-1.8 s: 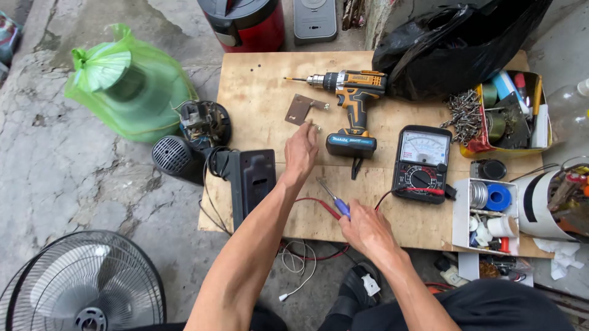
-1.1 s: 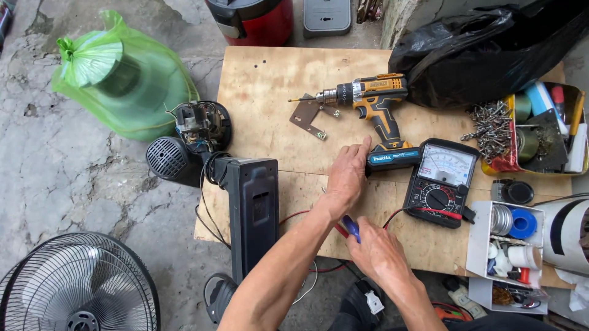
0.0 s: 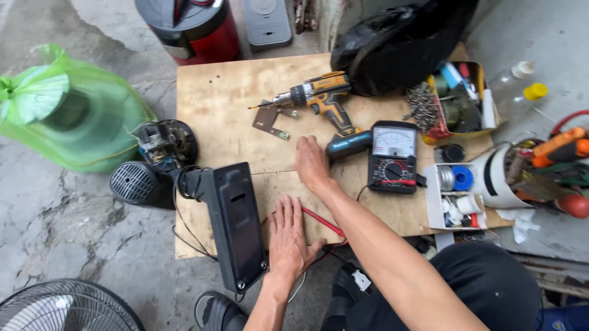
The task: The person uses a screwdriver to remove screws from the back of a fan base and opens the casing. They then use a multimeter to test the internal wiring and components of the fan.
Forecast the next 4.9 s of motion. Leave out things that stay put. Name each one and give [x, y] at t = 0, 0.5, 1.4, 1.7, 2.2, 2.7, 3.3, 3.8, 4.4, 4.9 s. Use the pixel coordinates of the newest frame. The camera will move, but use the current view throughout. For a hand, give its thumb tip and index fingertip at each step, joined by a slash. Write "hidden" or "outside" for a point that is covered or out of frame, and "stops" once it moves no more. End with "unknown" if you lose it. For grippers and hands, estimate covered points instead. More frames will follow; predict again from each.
purple-handled screwdriver: [314, 198] [314, 198] [320, 222] [295, 266] [288, 323] outside outside [269, 323] [270, 321] [261, 322]
black fan base with motor: [229, 221] [229, 221] [230, 216] [230, 206] [230, 204] [230, 206] [228, 205] [231, 202] [229, 209] [232, 203]
black fan base cover plate: [242, 223] [242, 223] [243, 223] [240, 211] [242, 210] [241, 212] [241, 211] [241, 208] [238, 216] [240, 209]
left hand: [324, 242]/[296, 198] [325, 242]/[295, 199] [248, 261]/[228, 255] [253, 245]/[235, 239] [258, 267]/[227, 248] [257, 267]/[225, 248] [257, 265]/[229, 249] [260, 262]/[232, 248] [257, 265]/[226, 250] [260, 262]/[225, 249]
right hand: [300, 149]/[299, 149] [303, 122]/[297, 121] [314, 213]/[318, 212] [301, 240]/[296, 224] [301, 275]/[299, 263] [300, 279]/[296, 274] [291, 299]/[281, 288] [286, 272]/[291, 279] [290, 279]/[294, 276] [295, 278]/[293, 264]

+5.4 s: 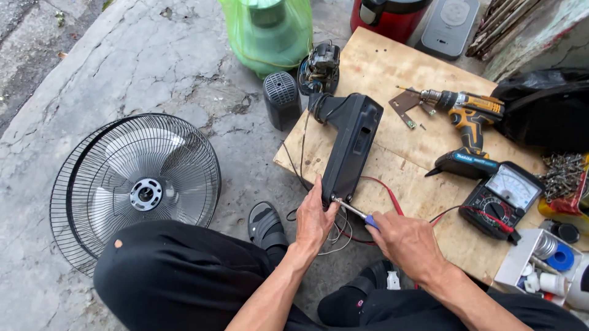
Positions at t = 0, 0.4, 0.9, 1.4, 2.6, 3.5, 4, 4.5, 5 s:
purple-handled screwdriver: [370, 220] [367, 221] [375, 213] [372, 211] [371, 220] [365, 219] [361, 221] [358, 221] [357, 225]
left hand: [335, 202]/[318, 175] [334, 204]/[316, 175] [338, 205]/[317, 176] [333, 208]/[319, 175] [336, 211]/[309, 184] [342, 198]/[348, 203] [338, 201]/[342, 204] [327, 197]/[331, 199] [327, 201]/[332, 197]
right hand: [368, 228]/[379, 226] [363, 224]/[370, 243] [400, 199]/[389, 206] [389, 218]/[403, 205] [387, 224]/[393, 213] [383, 230]/[388, 214] [375, 230]/[381, 213] [370, 232]/[364, 214] [361, 232]/[361, 211]

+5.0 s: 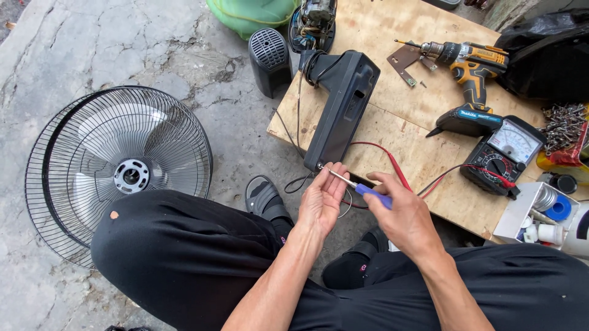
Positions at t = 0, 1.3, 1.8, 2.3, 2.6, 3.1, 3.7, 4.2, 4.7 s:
purple-handled screwdriver: [363, 190] [413, 138] [440, 118] [419, 182] [405, 180] [408, 176] [408, 171] [401, 159] [405, 165]
black fan base with motor: [338, 109] [338, 109] [345, 102] [351, 102] stops
black fan base cover plate: [349, 114] [349, 114] [359, 107] [363, 107] stops
left hand: [328, 168]/[332, 164] [366, 141]/[358, 126] [354, 157]/[330, 146] [360, 166]/[340, 156] [360, 169]/[345, 156] [359, 170]/[346, 157] [360, 168]/[347, 153] [361, 171]/[347, 156] [365, 170]/[349, 157]
right hand: [367, 197]/[366, 175] [402, 124]/[399, 133] [432, 106]/[433, 109] [416, 195]/[427, 179] [417, 180]/[423, 175] [419, 175]/[425, 173] [420, 163]/[420, 178] [421, 158]/[403, 147] [415, 161]/[415, 138]

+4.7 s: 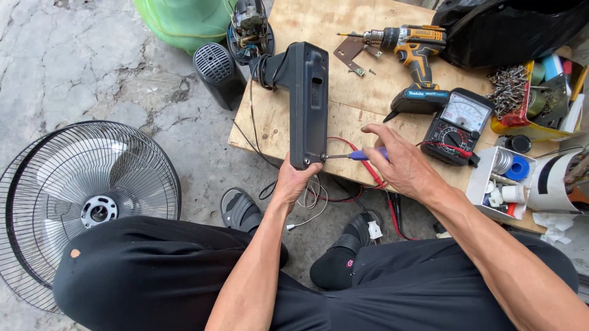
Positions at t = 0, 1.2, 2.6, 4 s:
purple-handled screwdriver: [359, 155] [367, 166] [362, 173] [332, 182]
black fan base with motor: [303, 102] [301, 102] [300, 106] [281, 112]
black fan base cover plate: [316, 105] [315, 106] [313, 109] [293, 116]
left hand: [325, 166]/[309, 156] [323, 165]/[308, 154] [327, 175]/[289, 136] [317, 165]/[322, 169]
right hand: [367, 151]/[363, 128] [389, 152]/[389, 166] [374, 165]/[373, 165] [344, 194]/[337, 192]

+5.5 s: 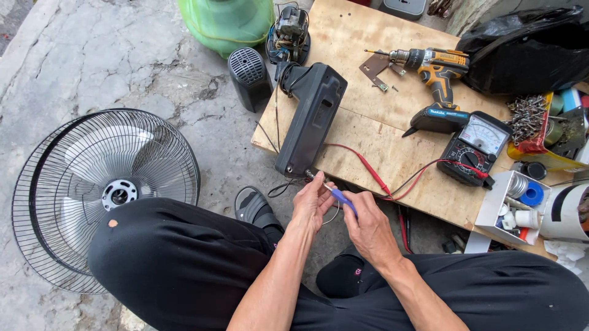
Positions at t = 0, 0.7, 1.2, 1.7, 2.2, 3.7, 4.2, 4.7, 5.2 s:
purple-handled screwdriver: [339, 196] [338, 195] [337, 193] [336, 197] [341, 201] [407, 157] stops
black fan base with motor: [306, 118] [306, 118] [306, 118] [306, 118] [306, 118] [309, 111] [318, 109] [320, 110] [321, 99]
black fan base cover plate: [318, 122] [318, 122] [318, 122] [318, 122] [318, 122] [315, 121] [329, 117] [348, 117] [404, 129]
left hand: [322, 173]/[324, 177] [320, 173]/[322, 178] [318, 173]/[321, 179] [316, 174]/[321, 178] [308, 169]/[313, 171] [291, 134]/[299, 143] [310, 142]/[311, 139] [306, 144]/[306, 140] [320, 135]/[313, 132]
right hand: [346, 206]/[341, 193] [341, 201]/[345, 193] [339, 202]/[340, 189] [338, 207]/[341, 189] [344, 211]/[339, 194] [331, 97]/[334, 89] [343, 80]/[336, 89] [371, 86]/[367, 93] [446, 120]/[415, 130]

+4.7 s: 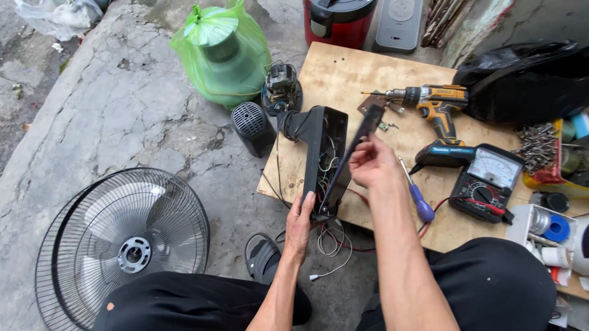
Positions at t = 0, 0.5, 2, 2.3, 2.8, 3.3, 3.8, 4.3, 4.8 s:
black fan base with motor: [320, 158] [318, 150] [282, 177] [277, 178] [287, 148] [290, 125] [298, 117] stops
black fan base cover plate: [351, 158] [407, 169] [397, 153] [414, 163] stops
left hand: [309, 194]/[309, 187] [320, 189]/[314, 183] [313, 186]/[334, 199] [257, 195]/[270, 199] [209, 156]/[223, 149] [229, 155]/[228, 148] [253, 161]/[247, 152] [256, 160]/[252, 152] [255, 160]/[252, 155]
right hand: [369, 131]/[365, 138] [448, 163]/[418, 174] [401, 158]/[420, 158] [284, 183]/[297, 154] [304, 126]/[314, 124] [333, 119]/[333, 119] [347, 126]/[348, 118] [321, 143]/[324, 134] [295, 145]/[298, 141]

